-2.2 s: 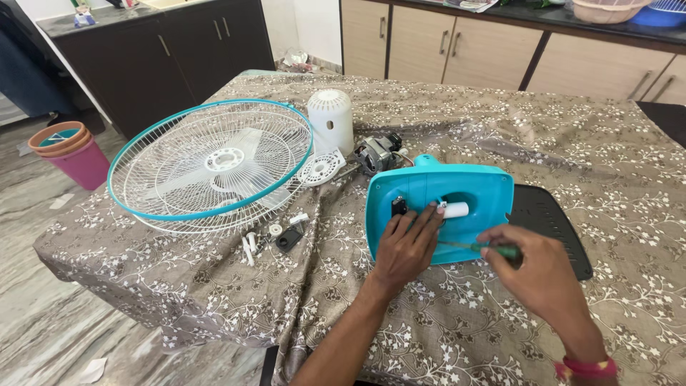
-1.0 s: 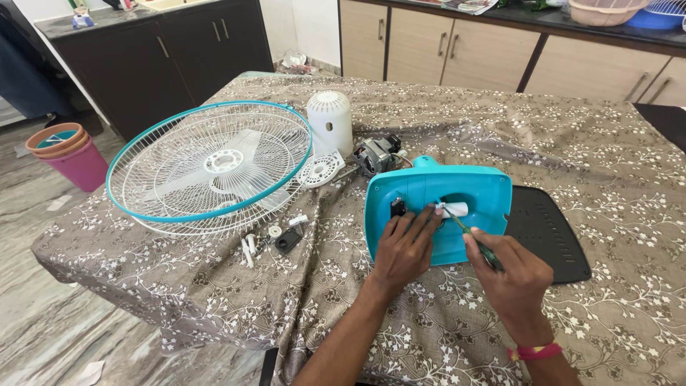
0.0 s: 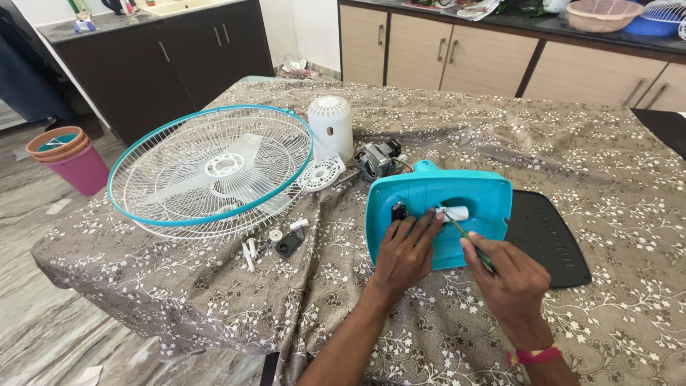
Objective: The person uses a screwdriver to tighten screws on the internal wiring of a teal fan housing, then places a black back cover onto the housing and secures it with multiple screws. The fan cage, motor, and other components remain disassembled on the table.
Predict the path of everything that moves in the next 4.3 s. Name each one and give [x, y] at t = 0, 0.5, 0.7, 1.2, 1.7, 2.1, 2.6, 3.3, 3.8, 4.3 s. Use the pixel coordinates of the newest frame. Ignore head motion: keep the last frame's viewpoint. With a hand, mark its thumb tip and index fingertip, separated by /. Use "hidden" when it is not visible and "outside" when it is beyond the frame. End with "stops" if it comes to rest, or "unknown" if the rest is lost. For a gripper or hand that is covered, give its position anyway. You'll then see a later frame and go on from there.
green-handled screwdriver: [471, 241] [465, 233] [463, 233] [469, 235] [488, 236] [495, 229] [492, 235] [470, 229] [465, 232] [464, 233]
right hand: [464, 244]/[473, 237] [460, 245]/[467, 235] [460, 248]/[466, 237] [472, 246]/[469, 231] [479, 238]/[491, 231] [493, 235]/[503, 231] [490, 238]/[508, 230] [473, 234]/[480, 228] [450, 235]/[474, 226] [462, 240]/[464, 225]

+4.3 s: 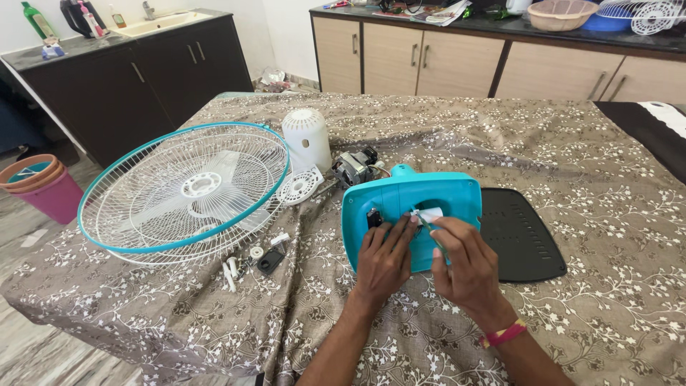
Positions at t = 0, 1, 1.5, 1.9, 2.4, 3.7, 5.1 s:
green-handled screwdriver: [436, 238] [434, 241] [435, 237] [434, 241] [439, 242] [469, 238] [459, 255]
teal fan base housing: [412, 222] [409, 219] [409, 219] [407, 219] [414, 218] [418, 235] [411, 239]
left hand: [405, 244]/[413, 216] [402, 243]/[409, 215] [401, 243]/[408, 214] [401, 243]/[408, 212] [391, 233]/[368, 218] [361, 235]/[362, 222] [406, 237]/[401, 188]
right hand: [435, 245]/[435, 230] [423, 244]/[436, 234] [433, 240]/[437, 228] [428, 239]/[450, 260] [432, 238]/[453, 259] [465, 237]/[474, 232] [454, 255]/[473, 250]

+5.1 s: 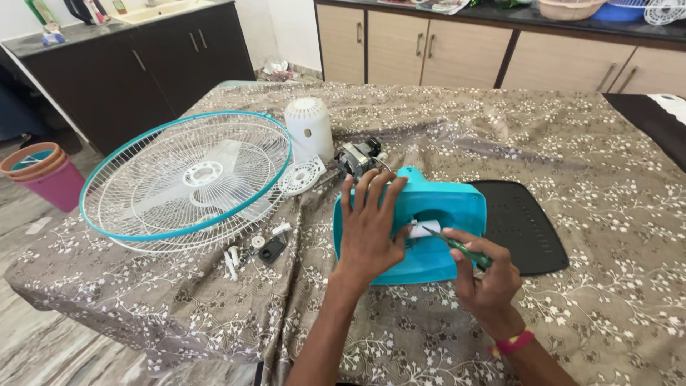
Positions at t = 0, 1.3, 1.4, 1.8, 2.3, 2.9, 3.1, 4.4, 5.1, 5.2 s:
green-handled screwdriver: [459, 247] [435, 252] [435, 252] [433, 252] [427, 260] [423, 250] [429, 259] [429, 254] [428, 256] [424, 246]
right hand: [454, 247]/[473, 242] [429, 258]/[445, 255] [428, 258]/[444, 256] [426, 260]/[441, 258] [417, 268]/[429, 255] [403, 279]/[415, 262] [421, 280]/[432, 264] [427, 270]/[434, 260] [414, 270]/[431, 255] [418, 265]/[427, 254]

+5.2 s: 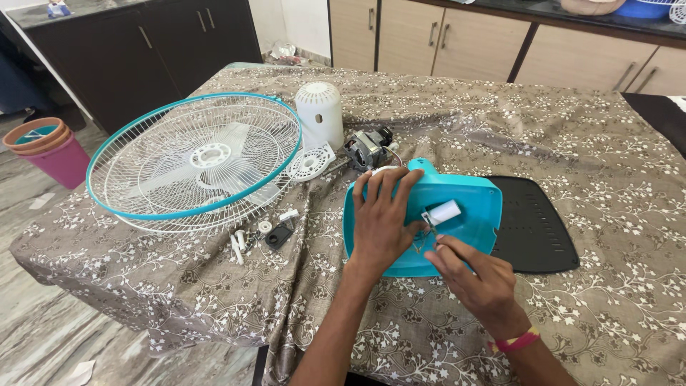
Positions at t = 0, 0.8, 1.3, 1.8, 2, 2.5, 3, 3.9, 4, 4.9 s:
green-handled screwdriver: [438, 238] [443, 246] [443, 241] [433, 241] [433, 241] [449, 247] [474, 248] [435, 260] [435, 262] [451, 253]
left hand: [425, 228]/[420, 172] [425, 228]/[420, 171] [426, 229]/[419, 172] [421, 228]/[418, 173] [421, 226]/[418, 172] [428, 227]/[418, 173] [386, 216]/[394, 192] [398, 251]/[395, 244] [401, 252]/[398, 250] [418, 264]/[419, 259]
right hand: [430, 257]/[441, 246] [438, 252]/[449, 247] [431, 253]/[449, 242] [435, 260]/[428, 253] [435, 260]/[430, 251] [437, 256]/[461, 249] [458, 236]/[462, 233] [419, 256]/[416, 233] [419, 259]/[413, 238] [439, 246]/[439, 242]

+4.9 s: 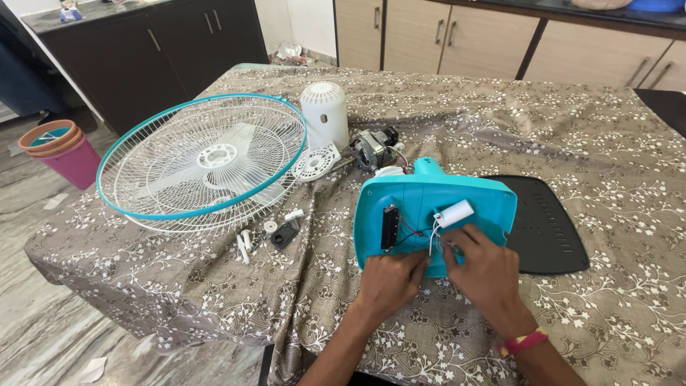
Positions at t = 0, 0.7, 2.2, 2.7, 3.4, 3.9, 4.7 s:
green-handled screwdriver: [458, 253] [472, 246] [483, 244] [464, 266] [486, 248] [487, 245] [494, 242]
left hand: [425, 263]/[426, 259] [414, 257]/[414, 251] [417, 262]/[415, 261] [415, 266]/[413, 266] [374, 236]/[353, 223] [363, 219]/[356, 212] [364, 228]/[348, 217]
right hand: [446, 246]/[446, 242] [456, 237]/[456, 231] [461, 234]/[462, 227] [446, 247]/[445, 241] [461, 231]/[475, 208] [471, 229]/[482, 205] [473, 228]/[479, 206]

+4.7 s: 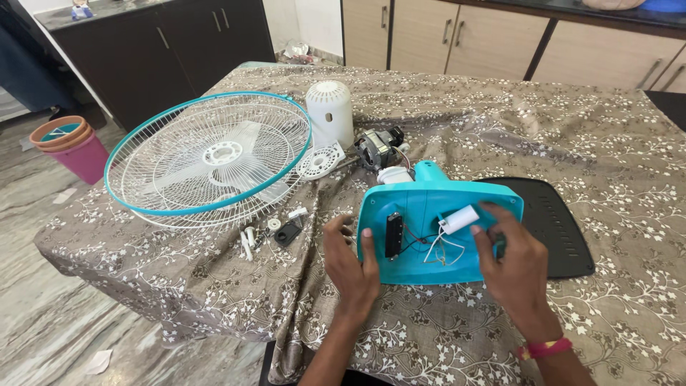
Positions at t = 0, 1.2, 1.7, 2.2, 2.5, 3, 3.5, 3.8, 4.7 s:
green-handled screwdriver: [497, 243] [481, 258] [475, 255] [478, 258] [478, 258] [467, 256] [463, 252] [489, 247] [540, 244]
left hand: [367, 227]/[350, 217] [416, 240]/[390, 223] [416, 241]/[397, 229] [416, 241]/[394, 228] [416, 242]/[391, 229] [414, 241]/[395, 229] [413, 241]/[396, 232] [414, 242]/[394, 229] [395, 231]/[367, 225]
right hand: [476, 229]/[483, 207] [476, 261]/[484, 255] [472, 263]/[475, 254] [475, 264]/[478, 254] [473, 264]/[477, 254] [461, 264]/[471, 265] [462, 260]/[471, 260] [500, 252]/[493, 252] [534, 254]/[544, 259]

